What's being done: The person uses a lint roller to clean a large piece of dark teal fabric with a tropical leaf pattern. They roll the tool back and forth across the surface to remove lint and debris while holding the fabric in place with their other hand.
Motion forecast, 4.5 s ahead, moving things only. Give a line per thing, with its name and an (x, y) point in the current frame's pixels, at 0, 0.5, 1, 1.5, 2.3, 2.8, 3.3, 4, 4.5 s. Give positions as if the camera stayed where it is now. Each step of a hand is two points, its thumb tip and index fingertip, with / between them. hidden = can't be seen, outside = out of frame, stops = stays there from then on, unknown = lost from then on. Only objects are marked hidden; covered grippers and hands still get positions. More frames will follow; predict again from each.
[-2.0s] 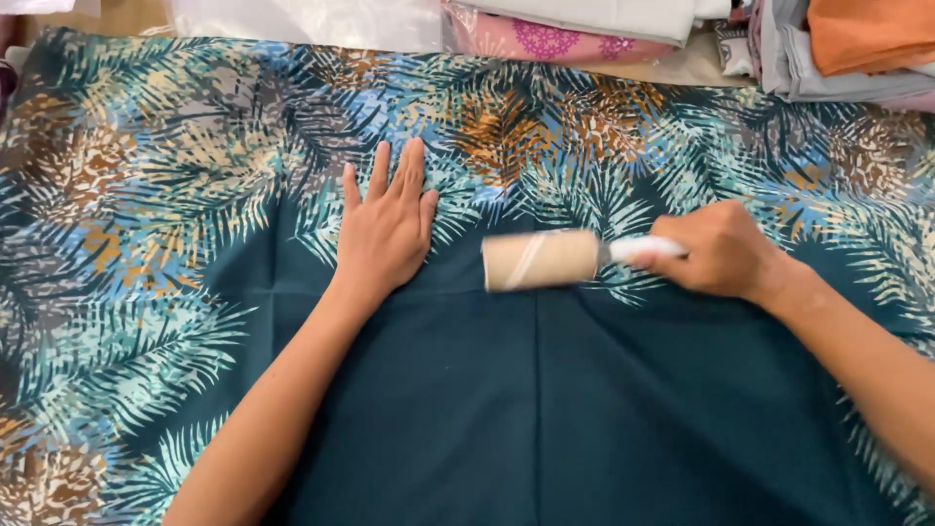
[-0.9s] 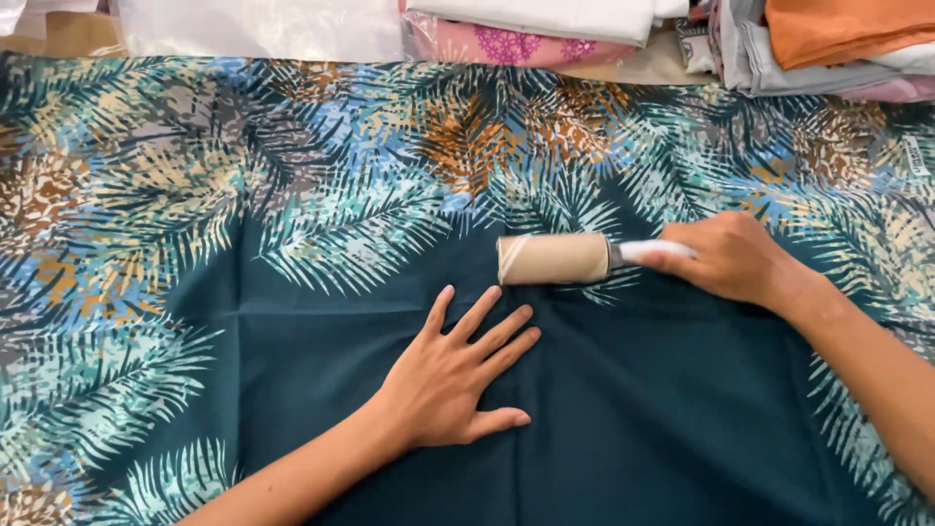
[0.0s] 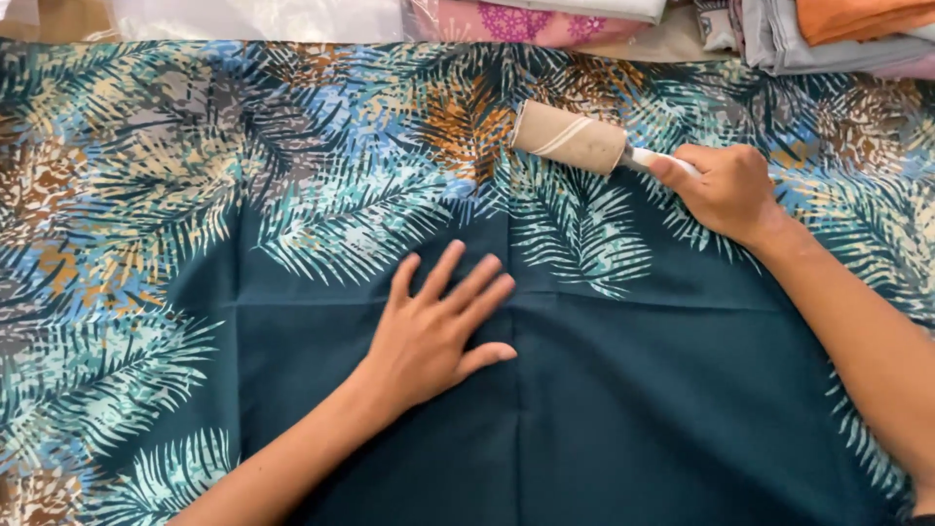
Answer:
lint roller with white handle: (587, 145) (586, 145) (558, 251) (493, 124) (503, 135) (580, 220) (570, 230) (597, 160) (587, 108)
left hand: (511, 343)/(497, 267) (479, 270)/(436, 162) (572, 505)/(611, 418) (542, 389)/(528, 371) (365, 100)/(341, 41) (490, 447)/(510, 362) (473, 502)/(508, 418) (510, 346)/(498, 265) (508, 353)/(508, 276)
right hand: (657, 162)/(680, 179) (655, 166)/(680, 185) (644, 246)/(670, 254) (555, 140)/(607, 153) (568, 146)/(607, 167) (667, 236)/(683, 247) (644, 237)/(678, 243) (673, 171)/(709, 188) (645, 121)/(702, 137)

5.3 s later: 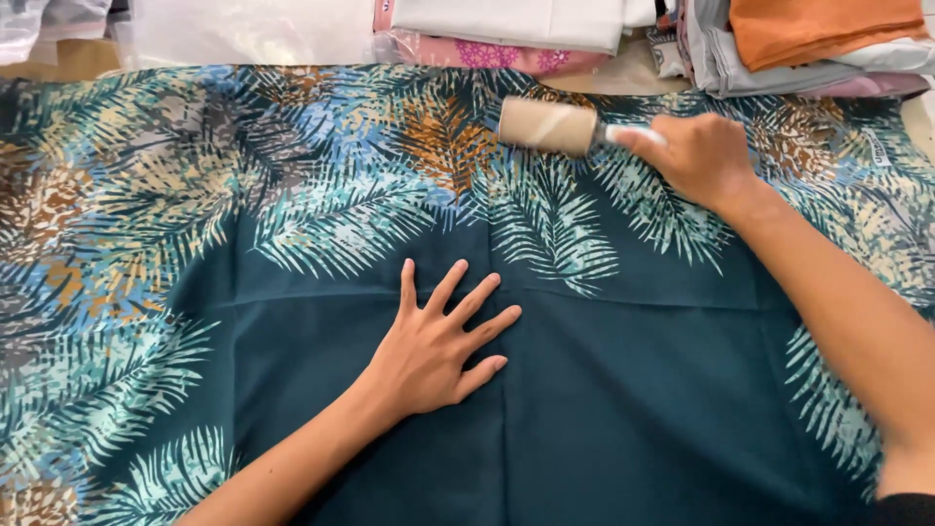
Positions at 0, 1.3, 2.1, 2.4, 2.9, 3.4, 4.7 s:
lint roller with white handle: (567, 129) outside (746, 163) (653, 183) (586, 266) (608, 94) (618, 104)
left hand: (502, 358)/(519, 308) (675, 109)/(689, 81) (580, 216)/(567, 173) (530, 288)/(517, 233) (542, 354)/(535, 337) (536, 362)/(537, 300) (537, 362)/(537, 303)
right hand: (623, 141)/(673, 152) (885, 150)/(932, 160) outside (749, 204)/(753, 207) (657, 271)/(691, 262) (658, 128)/(712, 132) (683, 135)/(690, 108)

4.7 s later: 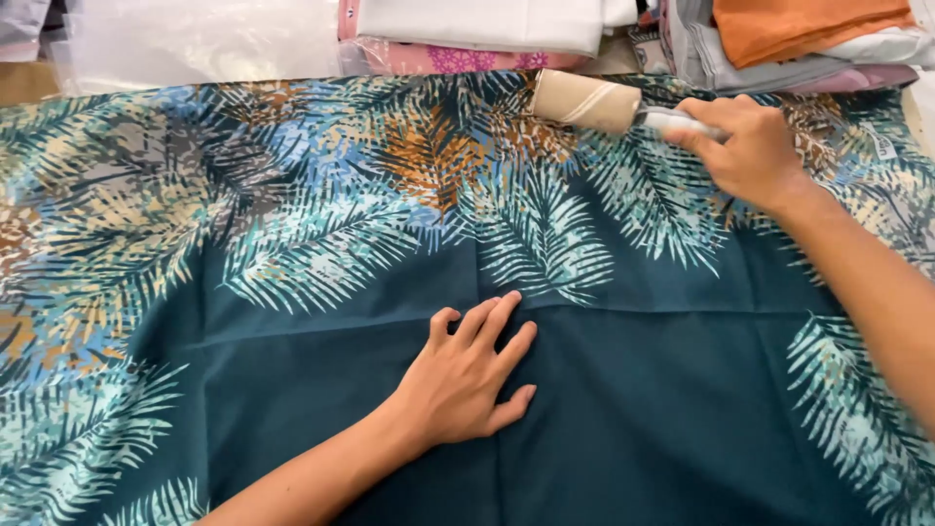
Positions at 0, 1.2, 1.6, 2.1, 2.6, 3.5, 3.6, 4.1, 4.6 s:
lint roller with white handle: (606, 107) (637, 243) (620, 127) (674, 174) (691, 270) (734, 204) (737, 210) (681, 154) (659, 235)
left hand: (528, 385)/(526, 323) (525, 383)/(524, 320) (527, 381)/(527, 319) (528, 387)/(524, 308) (594, 221)/(594, 191) (633, 289)/(621, 274) (643, 328)/(646, 282) (643, 334)/(651, 295) (611, 294)/(548, 178)
right hand: (674, 138)/(681, 110) (724, 233)/(708, 215) (694, 144)/(696, 120) (764, 183)/(749, 162) (792, 262)/(773, 246) (831, 183)/(823, 209) (827, 186)/(846, 236) (786, 125)/(801, 158) (762, 174)/(778, 204)

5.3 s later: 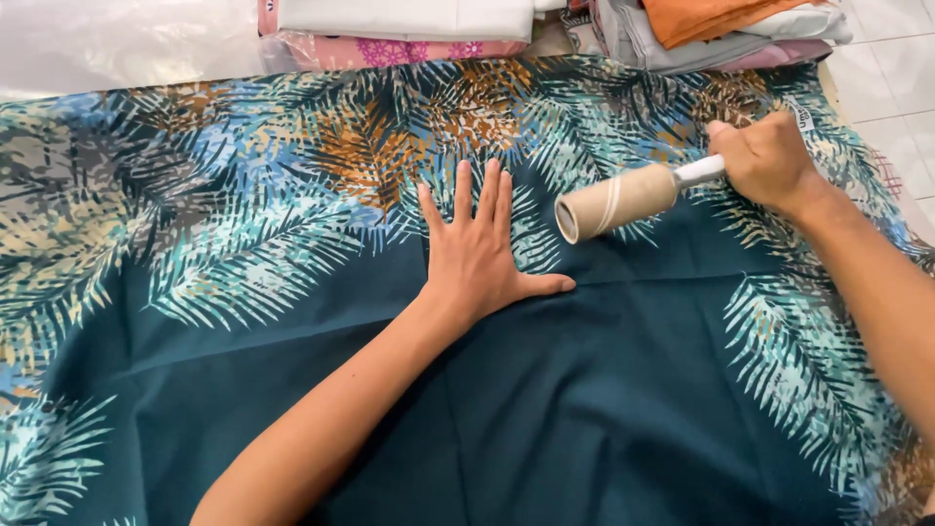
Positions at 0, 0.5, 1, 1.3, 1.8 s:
lint roller with white handle: (634, 196) (615, 54) (717, 223) (680, 155) (714, 65)
right hand: (718, 128)/(718, 150) (725, 32)/(737, 73) (781, 161)/(790, 175) (788, 108)/(804, 129) (822, 50)/(802, 91)

